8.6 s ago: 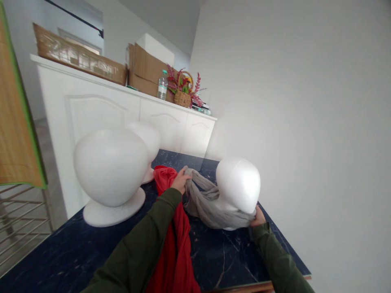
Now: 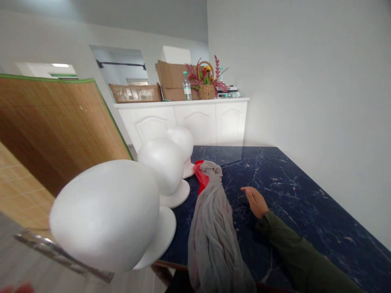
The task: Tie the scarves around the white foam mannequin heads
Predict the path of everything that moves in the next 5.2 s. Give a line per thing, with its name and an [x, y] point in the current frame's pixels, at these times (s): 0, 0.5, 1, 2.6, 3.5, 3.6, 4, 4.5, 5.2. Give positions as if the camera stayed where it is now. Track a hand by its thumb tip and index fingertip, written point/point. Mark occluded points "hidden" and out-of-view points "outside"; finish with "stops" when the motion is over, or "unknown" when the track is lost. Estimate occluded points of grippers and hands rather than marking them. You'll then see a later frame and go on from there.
white foam mannequin head: [109, 216] [108, 223] [236, 176] [263, 167] stops
gray scarf: [213, 224] [213, 224] [213, 224] [225, 217] [252, 225] [250, 229] [250, 226] [266, 230] [285, 154]
right hand: [247, 191]/[240, 190] [144, 278]/[161, 207] [258, 212]/[270, 180] [246, 186]/[250, 204] [292, 276]/[276, 261] [292, 279]/[276, 262] [282, 234]/[267, 216] [271, 199]/[270, 205] [350, 208]/[325, 201]

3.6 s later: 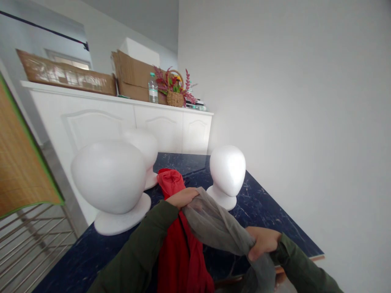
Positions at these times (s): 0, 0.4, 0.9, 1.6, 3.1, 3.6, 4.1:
gray scarf: [221, 228] [225, 222] [236, 222] [247, 160] [251, 205] [255, 211] [254, 211]
left hand: [202, 193]/[204, 196] [209, 197]/[218, 188] [234, 220]/[237, 215] [188, 110]/[196, 116] [224, 201]/[232, 197] [226, 203]/[230, 196] [228, 204]/[232, 194]
right hand: [252, 262]/[240, 254] [244, 226]/[233, 214] [236, 198]/[235, 204] [280, 195]/[269, 193] [234, 199]/[232, 197] [226, 199]/[223, 197] [227, 205]/[227, 205]

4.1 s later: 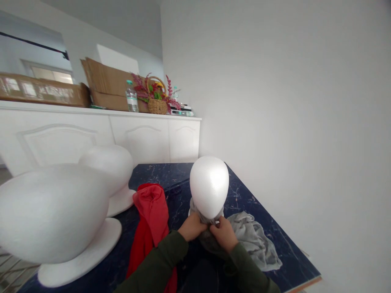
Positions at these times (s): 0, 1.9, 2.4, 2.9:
white foam mannequin head: [209, 189] [240, 161] [235, 160] [233, 162]
gray scarf: [239, 234] [230, 186] [231, 184] [227, 184]
left hand: [211, 227]/[216, 213] [227, 181]/[226, 176] [227, 188]/[222, 178] [172, 224]/[174, 231]
right hand: [211, 226]/[212, 224] [239, 183]/[238, 178] [235, 183]/[236, 179] [217, 199]/[220, 194]

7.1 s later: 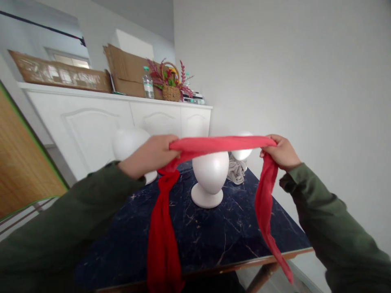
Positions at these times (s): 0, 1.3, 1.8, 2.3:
coral red scarf: [223, 144] [201, 214] [196, 215] [197, 217]
left hand: [178, 155]/[179, 158] [207, 204]/[209, 200] [208, 208]/[214, 201] [203, 204]/[208, 200]
right hand: [260, 147]/[257, 146] [213, 205]/[214, 197] [210, 208]/[204, 198] [206, 204]/[206, 201]

